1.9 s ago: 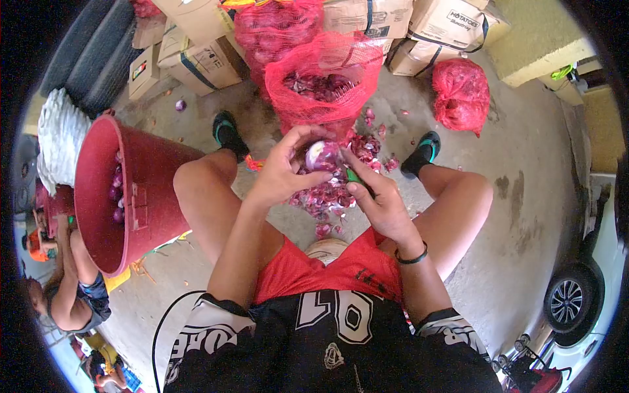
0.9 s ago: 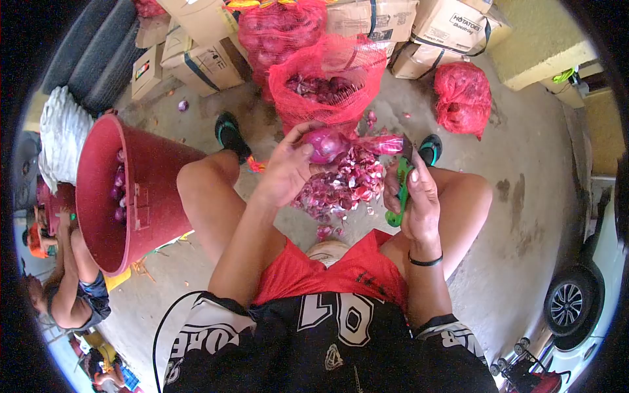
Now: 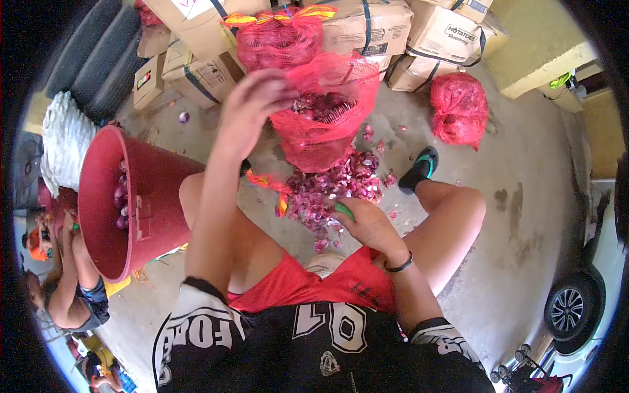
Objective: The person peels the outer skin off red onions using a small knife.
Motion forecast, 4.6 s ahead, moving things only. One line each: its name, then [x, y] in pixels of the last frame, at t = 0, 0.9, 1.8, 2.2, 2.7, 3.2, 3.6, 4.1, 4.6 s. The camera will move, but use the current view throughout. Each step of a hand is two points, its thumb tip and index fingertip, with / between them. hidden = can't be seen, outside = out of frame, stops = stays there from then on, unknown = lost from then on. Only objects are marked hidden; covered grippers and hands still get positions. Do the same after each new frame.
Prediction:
red onion: hidden hidden hidden [305, 104] [335, 173] [334, 190] [333, 175] [329, 173] [324, 173]
small green-handled knife: [340, 208] [346, 226] [360, 291] [360, 205] [377, 185] [371, 185] [400, 185] [387, 181] [359, 187]
left hand: [272, 83]/[282, 74] [288, 107]/[295, 93] [290, 108]/[296, 86] [310, 127]/[306, 84] [338, 197]/[337, 152] [338, 212]/[344, 171] [330, 188]/[329, 155] [332, 195]/[328, 151] [329, 190]/[325, 156]
right hand: [338, 216]/[339, 202] [354, 193]/[311, 191] outside/[216, 357] [347, 199]/[333, 184] [353, 187]/[363, 166] [354, 189]/[360, 174] [386, 180]/[381, 173] [369, 185]/[373, 167] [353, 194]/[358, 162]

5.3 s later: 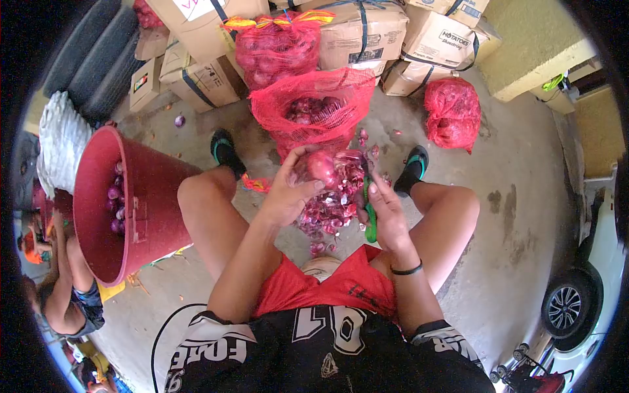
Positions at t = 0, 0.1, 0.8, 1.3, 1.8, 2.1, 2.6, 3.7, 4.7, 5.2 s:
red onion: [317, 167] [314, 161] [321, 174] [323, 180] [322, 176] [325, 176] [325, 187] [318, 176] [313, 175] [306, 171]
small green-handled knife: [369, 189] [363, 187] [343, 189] [346, 186] [353, 204] [359, 194] [376, 178] [353, 195] [346, 187] [368, 184]
left hand: [322, 184]/[316, 149] [320, 179]/[308, 146] [329, 195]/[314, 153] [323, 187]/[314, 167] [324, 180]/[323, 159] [330, 190]/[328, 160] [322, 208]/[325, 164] [322, 190]/[311, 156] [314, 195]/[306, 154] [312, 184]/[308, 148]
right hand: [372, 185]/[363, 166] [362, 189]/[362, 167] [341, 197]/[344, 175] [344, 190]/[339, 181] [356, 190]/[342, 189] [365, 185]/[351, 181] [386, 165]/[377, 170] [357, 177]/[349, 160] [343, 197]/[342, 168] [373, 181]/[362, 159]

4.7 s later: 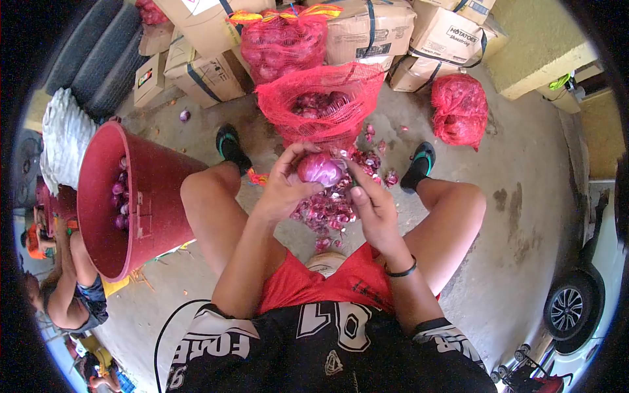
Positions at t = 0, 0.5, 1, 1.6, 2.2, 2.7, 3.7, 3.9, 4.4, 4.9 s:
red onion: [320, 170] [314, 166] [322, 164] [320, 160] [321, 172] [331, 183] [340, 187] [333, 176] [333, 177] [326, 170]
small green-handled knife: [354, 182] [376, 180] [374, 180] [362, 186] [354, 191] [367, 181] [367, 186] [359, 195] [365, 189] [350, 197]
left hand: [322, 190]/[314, 148] [320, 179]/[316, 142] [328, 175]/[319, 141] [327, 177]/[314, 141] [322, 170]/[319, 157] [320, 175]/[326, 163] [335, 196]/[338, 170] [331, 186]/[330, 160] [334, 187]/[329, 160] [333, 180]/[322, 153]
right hand: [351, 192]/[350, 162] [382, 176]/[370, 154] [377, 176]/[379, 155] [358, 197]/[369, 164] [345, 196]/[377, 151] [366, 188]/[371, 158] [363, 194]/[363, 171] [357, 203]/[362, 168] [359, 197]/[361, 169] [346, 207]/[352, 170]

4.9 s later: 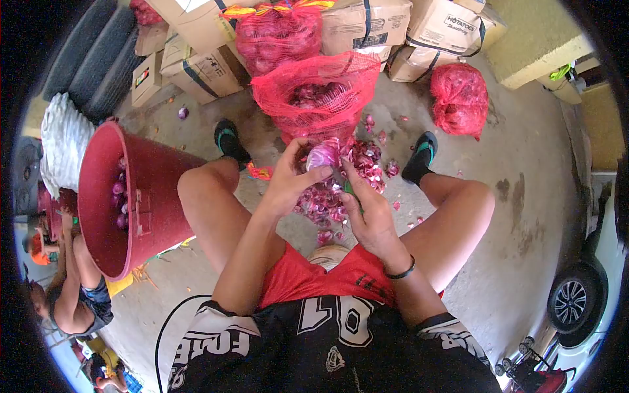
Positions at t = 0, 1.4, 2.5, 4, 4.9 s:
red onion: [322, 160] [327, 173] [332, 173] [326, 163] [329, 160]
small green-handled knife: [348, 187] [352, 181] [360, 181] [358, 180] [360, 187]
left hand: [330, 170]/[319, 143] [332, 186]/[328, 152] [337, 189]/[335, 149] [303, 148]/[326, 143] [326, 176]/[326, 142]
right hand: [344, 197]/[349, 159] [352, 189]/[351, 162] [357, 188]/[352, 167] [359, 189]/[360, 151] [357, 197]/[361, 158]

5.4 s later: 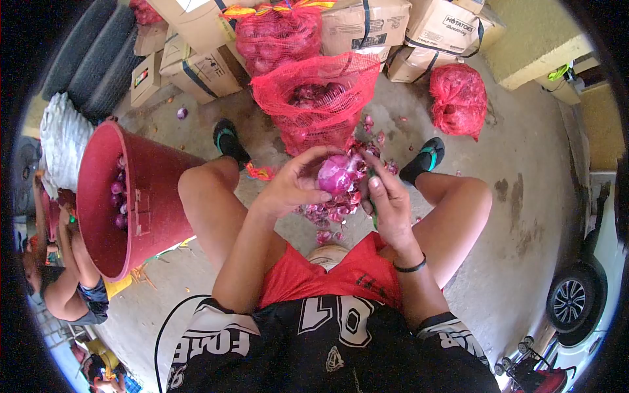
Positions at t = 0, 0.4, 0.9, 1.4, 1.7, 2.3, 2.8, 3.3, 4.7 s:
red onion: [336, 175] [334, 166] [332, 177] [335, 175] [323, 156] [320, 154] [328, 153] [333, 159] [318, 149]
small green-handled knife: [371, 187] [355, 195] [372, 179] [398, 180] [391, 176] [373, 177] [353, 177] [356, 173] [351, 177]
left hand: [330, 201]/[337, 150] [329, 183]/[330, 143] [322, 192]/[331, 149] [327, 174]/[338, 149] [307, 152]/[329, 136] [305, 149]/[313, 130] [315, 149]/[331, 141] [324, 158]/[332, 143] [330, 170]/[303, 131]
right hand: [370, 180]/[365, 155] [352, 204]/[361, 160] [372, 184]/[369, 155] [380, 184]/[374, 173] [377, 179]/[382, 176] [362, 188]/[370, 161] [349, 186]/[358, 153] [353, 181]/[353, 155] [346, 187]/[362, 146]

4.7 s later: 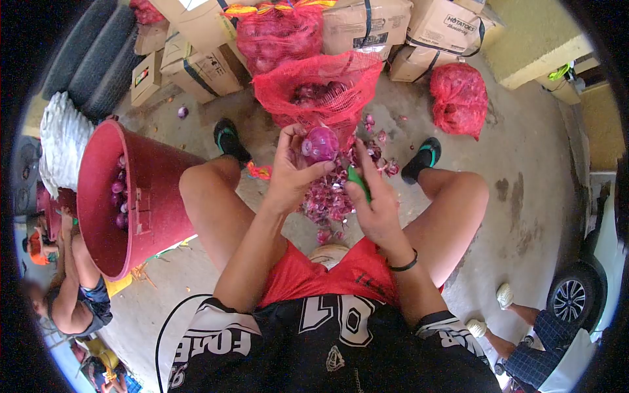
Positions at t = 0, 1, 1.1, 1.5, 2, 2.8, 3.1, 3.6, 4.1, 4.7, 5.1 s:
red onion: [320, 146] [311, 153] [312, 152] [310, 152] [315, 157] [316, 155] [321, 157] [322, 159] [317, 157] [321, 150] [325, 148]
small green-handled knife: [353, 175] [359, 179] [347, 186] [336, 190] [339, 177] [345, 174] [345, 178] [348, 178] [352, 185] [379, 168] [345, 171]
left hand: [332, 167]/[305, 129] [313, 160]/[312, 127] [310, 158]/[310, 128] [302, 155]/[306, 129] [321, 170]/[311, 133] [316, 160]/[310, 133] [325, 166]/[316, 137] [327, 169]/[317, 138] [309, 154]/[317, 135] [312, 161]/[307, 127] [323, 158]/[308, 133]
right hand: [348, 185]/[364, 143] [355, 188]/[359, 151] [344, 197]/[357, 151] [330, 202]/[342, 156] [335, 186]/[337, 156] [343, 184]/[353, 150] [338, 183]/[345, 145] [340, 183]/[347, 146] [354, 187]/[341, 177] [374, 162]/[376, 148] [341, 183]/[353, 141]

